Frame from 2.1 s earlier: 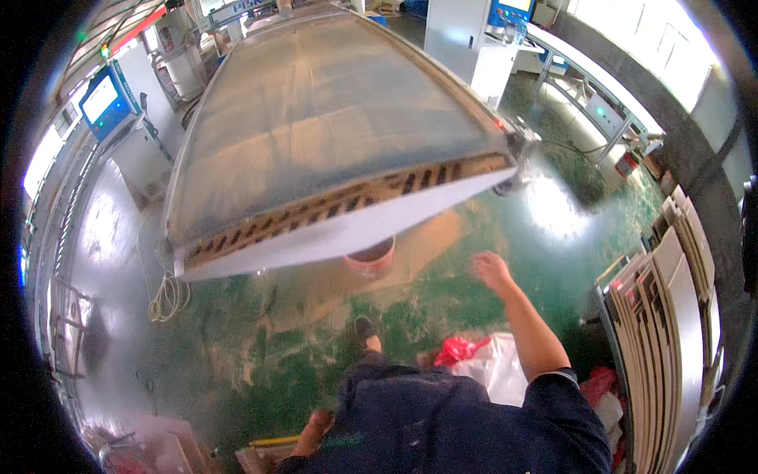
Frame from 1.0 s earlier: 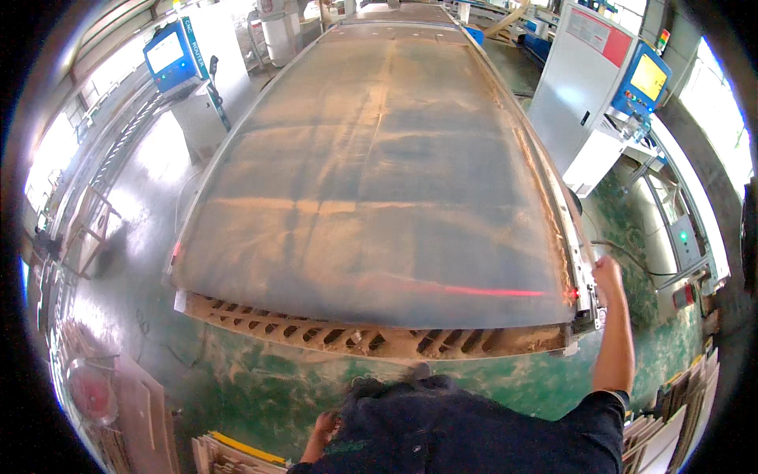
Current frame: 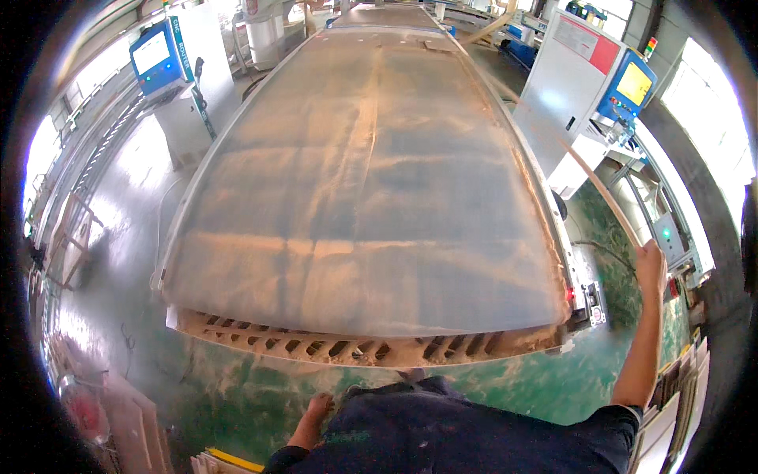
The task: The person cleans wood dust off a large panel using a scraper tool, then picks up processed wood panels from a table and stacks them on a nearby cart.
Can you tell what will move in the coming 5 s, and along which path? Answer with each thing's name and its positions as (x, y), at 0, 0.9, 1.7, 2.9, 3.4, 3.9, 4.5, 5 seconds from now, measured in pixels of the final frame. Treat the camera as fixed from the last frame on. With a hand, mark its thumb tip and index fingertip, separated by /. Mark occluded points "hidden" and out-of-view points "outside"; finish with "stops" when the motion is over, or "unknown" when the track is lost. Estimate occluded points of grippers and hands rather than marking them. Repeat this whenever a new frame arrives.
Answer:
long thin wooden strip: (566, 146) (578, 164) (546, 211) (558, 225) (552, 236) (521, 241) (530, 251) (546, 245)
left hand: (333, 402)/(335, 403) (330, 403)/(331, 399) (314, 411)/(316, 407) (317, 398)/(318, 394) (315, 396)/(313, 392) (321, 396)/(320, 392) (321, 393)/(324, 392) (317, 392)/(317, 389)
right hand: (641, 246)/(645, 251) (634, 260)/(640, 264) (556, 306)/(557, 305) (568, 320)/(570, 319) (561, 336)/(563, 329) (518, 358)/(524, 346) (538, 372)/(543, 362) (564, 370)/(565, 359)

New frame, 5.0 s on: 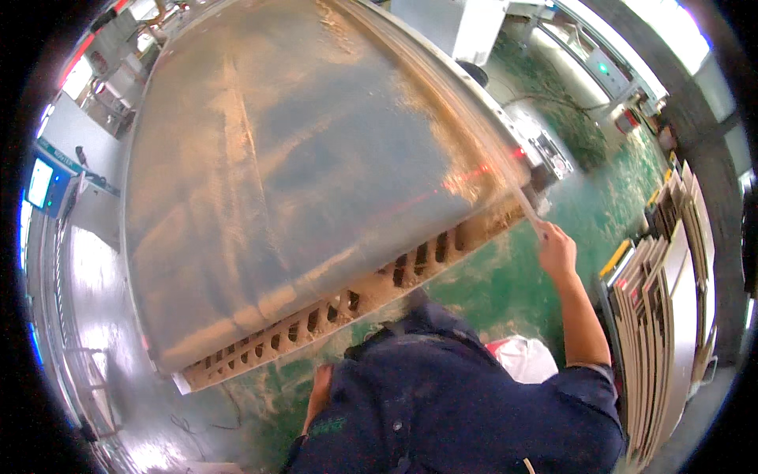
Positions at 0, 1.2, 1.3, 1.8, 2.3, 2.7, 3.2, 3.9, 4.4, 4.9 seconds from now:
long thin wooden strip: (459, 115) (507, 105) (497, 101) (540, 116) (520, 105) (497, 72) stops
left hand: (332, 367)/(331, 363) (338, 369)/(337, 364) (338, 368)/(337, 363) (333, 365)/(332, 364) (332, 367)/(330, 366) (340, 357)/(341, 358) (345, 367)/(345, 361) (355, 373)/(354, 368) (350, 372)/(348, 372) (347, 369)/(347, 370)
right hand: (547, 237)/(542, 225) (599, 232)/(597, 225) (599, 238)/(598, 231) (621, 230)/(621, 227) (610, 230)/(609, 229) (606, 234)/(616, 224) (578, 224)/(586, 219) (511, 298)/(513, 296) (483, 306)/(486, 302) (483, 308)/(485, 304)

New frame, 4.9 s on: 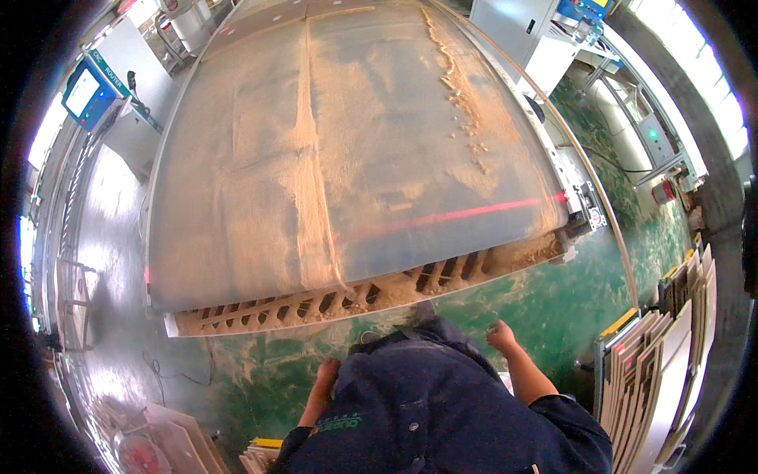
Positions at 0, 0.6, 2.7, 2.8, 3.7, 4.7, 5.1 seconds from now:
right hand: (485, 335)/(488, 331) (483, 331)/(485, 332) (479, 333)/(481, 334) (479, 330)/(481, 332) (476, 330)/(478, 331) (435, 186)/(437, 179) (382, 57)/(387, 51)

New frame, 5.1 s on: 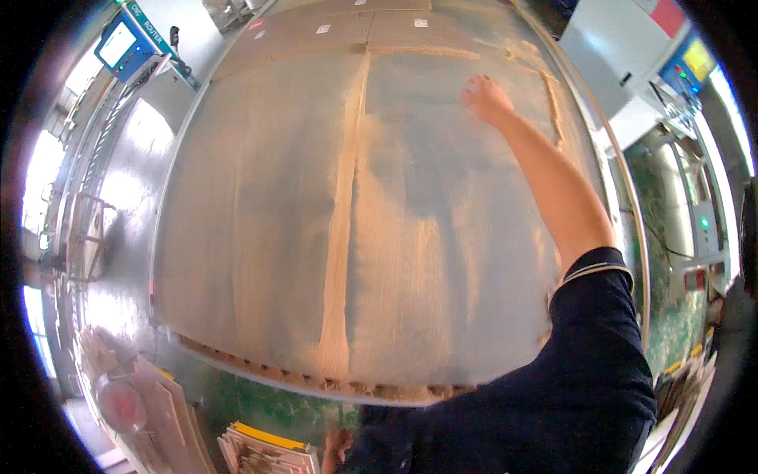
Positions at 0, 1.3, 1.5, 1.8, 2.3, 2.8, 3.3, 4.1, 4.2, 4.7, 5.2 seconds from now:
short wooden scraper board: (423, 46) (447, 183) (503, 125) (564, 84) (502, 109) (481, 255) (480, 337) (559, 169) (553, 152) (545, 184) (544, 300)
right hand: (464, 92)/(471, 82) (501, 169)/(487, 151) (542, 145)/(540, 127) (565, 108)/(575, 107) (546, 134)/(546, 121) (537, 263)/(531, 240) (538, 335)/(538, 314) (585, 193)/(588, 181) (581, 172)/(583, 162) (583, 198)/(581, 188) (582, 308)/(585, 302)

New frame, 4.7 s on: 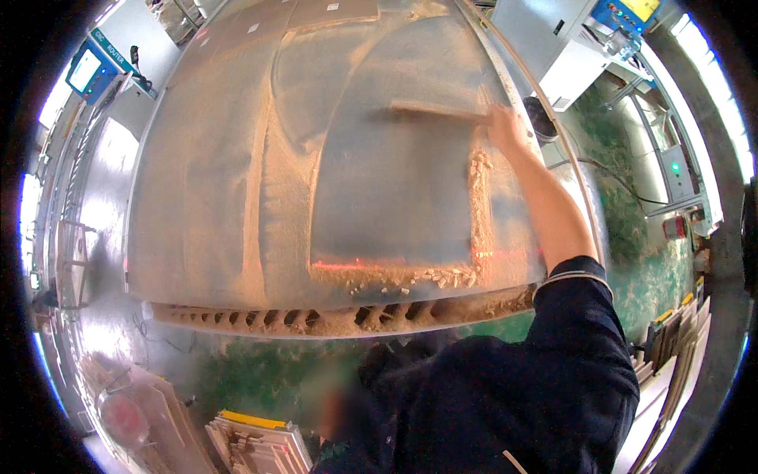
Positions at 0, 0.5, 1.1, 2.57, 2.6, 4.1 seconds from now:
short wooden scraper board: (442, 113) (455, 213) (406, 234) (325, 269) (323, 276) (348, 186)
left hand: (342, 388)/(342, 385) (316, 380)/(315, 376) (306, 383)/(305, 379) (316, 389)/(319, 389) (315, 387)/(319, 387) (314, 395)/(317, 392)
right hand: (496, 125)/(491, 116) (507, 231)/(508, 223) (473, 270)/(470, 259) (387, 274)/(379, 267) (385, 279)/(377, 273) (407, 223)/(404, 209)

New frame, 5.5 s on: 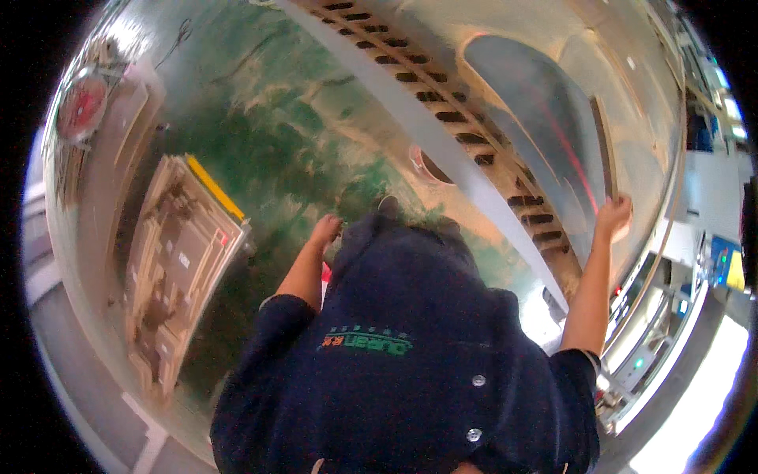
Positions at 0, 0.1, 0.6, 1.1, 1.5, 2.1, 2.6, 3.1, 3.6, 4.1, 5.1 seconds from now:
short wooden scraper board: (605, 149) (605, 161) (612, 157) (608, 157) (605, 163) (568, 164) (633, 259) (644, 235) (642, 192) (595, 210) (581, 101)
left hand: (340, 220)/(340, 226) (342, 224)/(342, 224) (353, 223)/(353, 227) (345, 231)/(341, 239) (346, 206)/(343, 209) (327, 207)/(330, 207) (339, 199)/(337, 196) (342, 197)/(343, 199) (367, 199)/(369, 201) (383, 186)/(378, 192) (328, 226)/(332, 229)
right hand: (610, 199)/(617, 197) (608, 205)/(616, 204) (615, 208)/(621, 205) (610, 208)/(617, 206) (610, 210)/(617, 208) (585, 231)/(591, 228) (614, 282)/(613, 284) (633, 263)/(631, 263) (639, 227)/(639, 226) (599, 253)/(605, 249) (600, 153)/(604, 146)

